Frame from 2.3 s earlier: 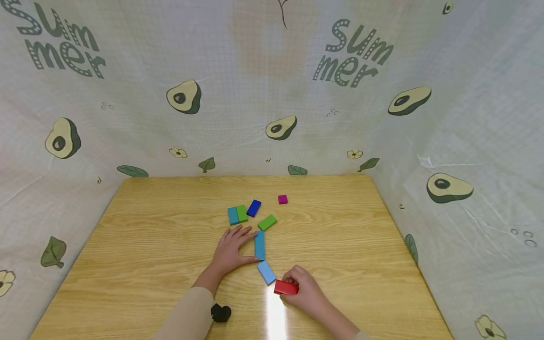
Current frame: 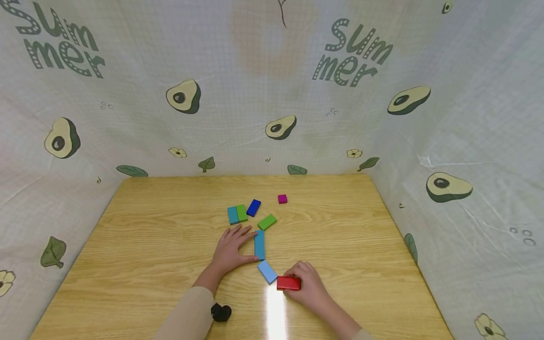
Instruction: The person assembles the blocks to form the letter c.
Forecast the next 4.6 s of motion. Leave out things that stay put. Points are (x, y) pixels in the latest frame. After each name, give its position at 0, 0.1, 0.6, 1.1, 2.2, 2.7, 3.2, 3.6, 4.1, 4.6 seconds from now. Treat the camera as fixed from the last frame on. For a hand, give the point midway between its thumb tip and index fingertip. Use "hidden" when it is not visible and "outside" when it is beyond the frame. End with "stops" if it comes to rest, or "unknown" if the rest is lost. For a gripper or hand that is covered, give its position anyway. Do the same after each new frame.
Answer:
dark blue rectangular block: (253, 208) (253, 208) (253, 208) (253, 208) (253, 208) (252, 210) (251, 209) (253, 210) (259, 207) (269, 206)
right hand: (285, 289) (285, 289) (285, 290) (284, 267) (255, 219) (250, 215) (248, 215) (249, 217) (254, 212) (264, 211)

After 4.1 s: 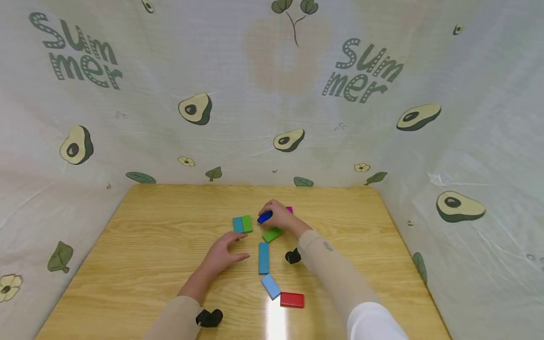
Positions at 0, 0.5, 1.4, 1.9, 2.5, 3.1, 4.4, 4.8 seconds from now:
dark blue rectangular block: (265, 217) (275, 217) (291, 223) (295, 228) stops
left hand: (248, 248) (260, 250) (269, 257) stops
right hand: (260, 222) (270, 222) (286, 227) (289, 231) (287, 232) (291, 231) stops

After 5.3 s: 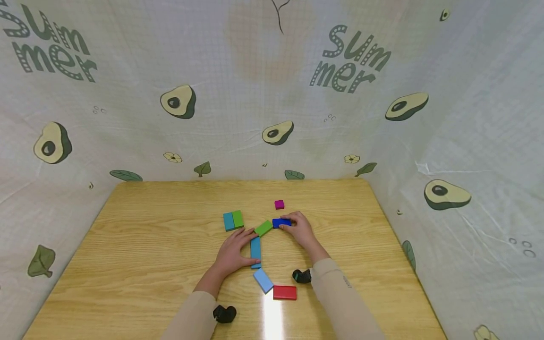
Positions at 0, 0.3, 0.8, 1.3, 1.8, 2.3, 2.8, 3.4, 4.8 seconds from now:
green rectangular block: (238, 219) (238, 219) (238, 219) (238, 219) (238, 219) (238, 219) (238, 219) (237, 220) (253, 223)
right hand: (281, 223) (281, 223) (281, 223) (281, 223) (283, 221) (274, 213) (248, 218) (235, 224) (249, 226)

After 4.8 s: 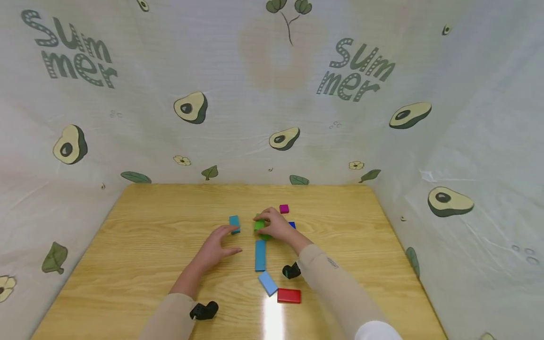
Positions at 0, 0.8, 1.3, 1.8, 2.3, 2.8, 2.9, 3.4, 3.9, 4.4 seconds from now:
green rectangular block: (259, 226) (284, 239) (296, 248) (305, 255) (311, 244) (309, 233) (308, 231) stops
left hand: (240, 241) (262, 249) (268, 255) unknown
right hand: (255, 228) (280, 242) (291, 251) (301, 259) (308, 246) (305, 234) (305, 232) (305, 226) (307, 226) (309, 228)

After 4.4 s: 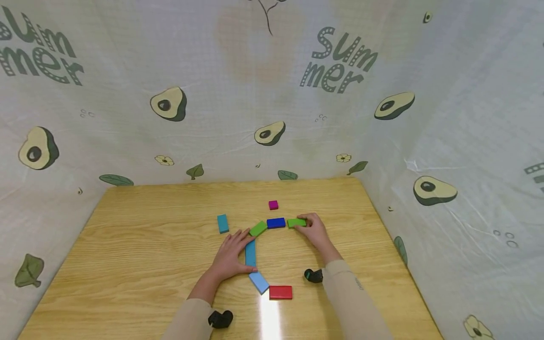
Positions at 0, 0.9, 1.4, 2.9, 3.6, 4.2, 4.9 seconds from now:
left hand: (257, 256) (257, 257) (257, 257) (257, 257) (257, 255) (243, 248) (216, 247)
right hand: (298, 224) (299, 228) (298, 230) (297, 232) (298, 229) (275, 223) (235, 230)

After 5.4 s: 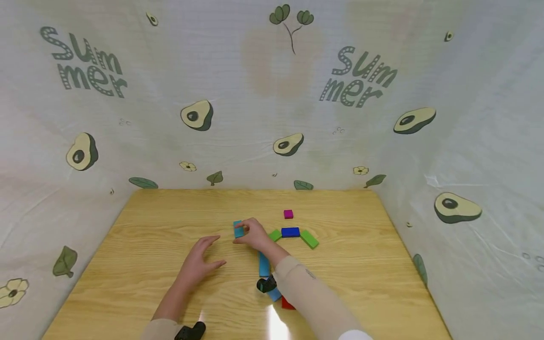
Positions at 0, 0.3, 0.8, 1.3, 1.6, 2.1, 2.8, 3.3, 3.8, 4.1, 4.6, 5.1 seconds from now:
short teal block: (239, 230) (238, 229) (237, 228) (238, 232) (238, 232) (251, 233) (279, 241) (292, 252) (300, 264) (306, 267) (312, 277) (317, 283)
left hand: (221, 252) (218, 254) (217, 255) (221, 256) (226, 255) (238, 253) (260, 253) (271, 259) (274, 263) stops
right hand: (233, 237) (231, 236) (230, 238) (234, 242) (234, 242) (247, 241) (274, 249) (287, 259) (296, 272) (302, 275) (309, 283) (314, 289)

